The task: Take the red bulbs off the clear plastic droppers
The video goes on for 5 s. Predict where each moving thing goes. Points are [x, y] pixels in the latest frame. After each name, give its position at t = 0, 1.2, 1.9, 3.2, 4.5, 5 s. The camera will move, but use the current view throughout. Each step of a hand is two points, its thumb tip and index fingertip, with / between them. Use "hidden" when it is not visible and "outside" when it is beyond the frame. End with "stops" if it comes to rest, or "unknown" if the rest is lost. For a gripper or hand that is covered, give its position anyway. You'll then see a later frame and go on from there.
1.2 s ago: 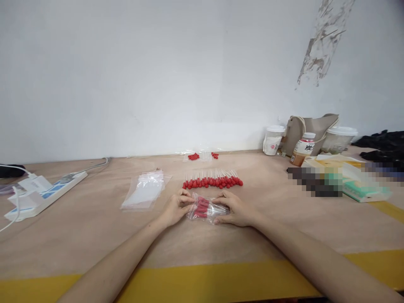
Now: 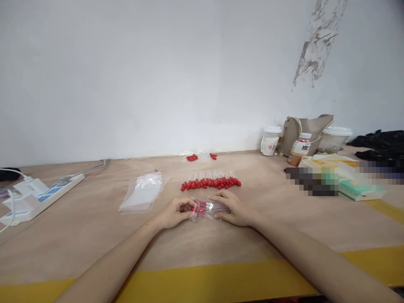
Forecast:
pair of red-bulb droppers: hidden [201, 205] [163, 175] hidden hidden hidden
pair of red-bulb droppers: hidden hidden hidden [208, 210] [185, 201] [185, 181]
left hand: [197, 214]/[197, 212] [197, 210]/[199, 208] [159, 181]/[157, 178] [200, 209]/[201, 206] [178, 193]/[177, 192] [180, 173]/[182, 170]
right hand: [216, 218]/[208, 198] [222, 225]/[212, 202] [223, 223]/[214, 200] stops

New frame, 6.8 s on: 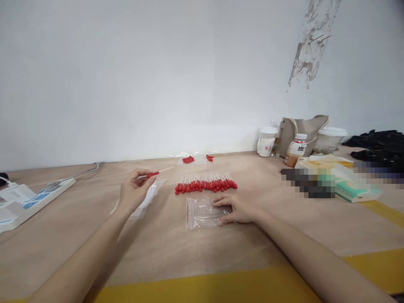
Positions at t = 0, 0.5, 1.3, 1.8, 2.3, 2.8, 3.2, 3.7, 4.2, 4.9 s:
clear zip bag: [208, 213] [208, 212] [199, 218] [164, 215] [122, 200] stops
clear dropper with red bulb: [160, 172] [187, 185] hidden hidden hidden hidden hidden hidden hidden hidden
red rubber bulb: hidden hidden hidden hidden hidden hidden hidden [177, 180] [187, 197] [190, 204]
clear dropper tube: hidden hidden hidden hidden hidden hidden hidden hidden [204, 190] [201, 204]
left hand: [158, 177]/[155, 174] [187, 188]/[189, 184] [180, 216]/[187, 208] [159, 213]/[154, 217] [121, 197]/[112, 190] [187, 221]/[193, 207] [182, 197]/[183, 190] [177, 187]/[181, 182] [182, 203]/[190, 204] [195, 208]/[197, 203]
right hand: [220, 227]/[212, 206] [221, 227]/[212, 206] [218, 236]/[205, 209] [211, 235]/[202, 213] [211, 226]/[205, 207] [212, 222]/[207, 204] [213, 221]/[209, 199] [211, 221]/[207, 202] [210, 214]/[211, 182] [205, 205]/[201, 204]

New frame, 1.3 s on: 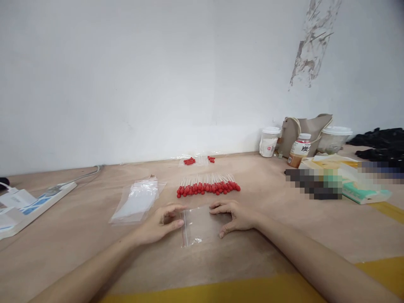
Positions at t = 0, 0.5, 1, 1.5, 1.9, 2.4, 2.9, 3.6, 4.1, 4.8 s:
clear zip bag: [203, 225] [166, 222] [122, 207] stops
red rubber bulb: hidden hidden hidden hidden hidden [178, 184] [189, 203] [192, 210] [195, 213] [163, 192]
clear dropper tube: hidden hidden hidden hidden hidden hidden [206, 194] [204, 208] [206, 212] [211, 199]
left hand: [182, 221]/[189, 212] [161, 218]/[155, 222] [122, 201]/[113, 194] [189, 226]/[196, 211] [184, 201]/[185, 193] [178, 190]/[183, 185] [184, 207]/[192, 208] [198, 212]/[199, 207] [196, 212]/[196, 215] [164, 195]/[169, 189]
right hand: [222, 242]/[208, 213] [215, 241]/[205, 217] [214, 231]/[208, 210] [216, 227]/[210, 208] [216, 225]/[212, 203] [214, 226]/[209, 205] [213, 218]/[214, 184] [208, 208]/[203, 207] [208, 211]/[205, 213] [215, 200]/[213, 201]

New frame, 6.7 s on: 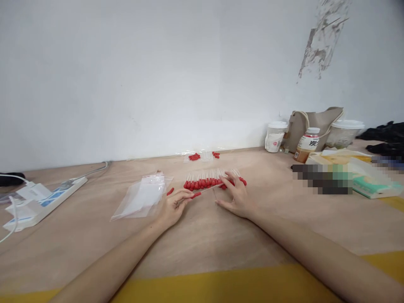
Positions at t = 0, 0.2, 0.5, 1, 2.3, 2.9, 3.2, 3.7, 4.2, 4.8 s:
red rubber bulb: [196, 195] [202, 200] [205, 201] [204, 204] [166, 184] [166, 193] stops
clear dropper tube: [211, 188] [214, 198] [215, 200] [214, 204] [219, 190] [217, 197] stops
red rubber bulb: hidden hidden hidden hidden hidden hidden hidden [193, 186] [190, 191] [204, 204]
clear dropper tube: hidden hidden hidden hidden hidden hidden hidden hidden [201, 180] [214, 202]
left hand: [190, 197]/[195, 195] [195, 201]/[200, 202] [198, 203]/[202, 204] [206, 206]/[205, 206] [166, 187]/[165, 181] [170, 196]/[166, 190] [171, 194]/[169, 190] [198, 189]/[198, 184] [185, 197]/[191, 192] [198, 207]/[204, 202]
right hand: [218, 201]/[219, 178] [216, 206]/[212, 188] [217, 202]/[211, 196] [216, 205]/[213, 205] [225, 193]/[222, 195] [214, 206]/[214, 196] [215, 208]/[212, 194] [216, 207]/[214, 190] [219, 205]/[216, 186] [218, 203]/[212, 200]

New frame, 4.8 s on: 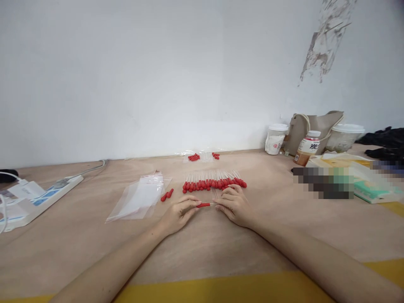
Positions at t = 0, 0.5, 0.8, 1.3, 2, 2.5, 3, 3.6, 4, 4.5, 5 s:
red rubber bulb: [204, 205] [202, 211] [203, 213] [190, 209] [160, 193] hidden hidden [163, 195] stops
clear dropper tube: [215, 205] [211, 211] [211, 212] [222, 199] [218, 196] [221, 201] [221, 201] [221, 201] [221, 201] [221, 201] hidden
red rubber bulb: hidden hidden hidden hidden hidden hidden hidden hidden [202, 186] [195, 195] [200, 210]
clear dropper tube: hidden hidden hidden hidden hidden hidden hidden hidden hidden [206, 186] [211, 209]
left hand: [197, 209]/[203, 203] [201, 211]/[202, 214] [199, 212]/[201, 218] [190, 210]/[193, 213] [166, 191]/[162, 189] [186, 195]/[186, 189] [192, 190]/[193, 184] [200, 190]/[200, 183] [205, 186]/[206, 183] [190, 199]/[197, 195] [195, 212]/[200, 210]
right hand: [217, 205]/[212, 202] [216, 210]/[213, 211] [217, 212]/[217, 215] [227, 202]/[225, 206] [221, 196]/[220, 197] [215, 212]/[215, 198] [216, 224]/[208, 201] [219, 224]/[215, 191] [225, 221]/[218, 193] [221, 212]/[219, 190] [216, 213]/[209, 206]

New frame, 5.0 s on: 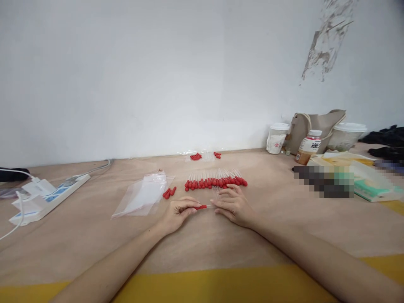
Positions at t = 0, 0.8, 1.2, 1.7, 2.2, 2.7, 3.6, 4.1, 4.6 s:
red rubber bulb: [201, 207] [187, 202] [167, 183] [166, 189] [168, 189] stops
clear dropper tube: [212, 206] [225, 196] [224, 191] [222, 195] [223, 199] hidden hidden hidden hidden
red rubber bulb: hidden hidden hidden hidden hidden [211, 183] [200, 199] [203, 205] [205, 209]
clear dropper tube: hidden hidden hidden hidden hidden hidden [215, 196] [214, 205] [214, 208]
left hand: [196, 209]/[201, 207] [193, 205]/[193, 208] [168, 185]/[170, 180] [170, 189]/[165, 188] [182, 189]/[181, 189] [216, 184]/[216, 182] [196, 202]/[200, 198] [205, 208]/[209, 203] [203, 208]/[201, 214]
right hand: [216, 210]/[210, 203] [227, 199]/[226, 203] [230, 192]/[230, 195] [220, 200]/[221, 198] [220, 208]/[219, 197] [221, 205]/[220, 192] [221, 203]/[217, 191] [218, 206]/[215, 204] [218, 207]/[218, 209]

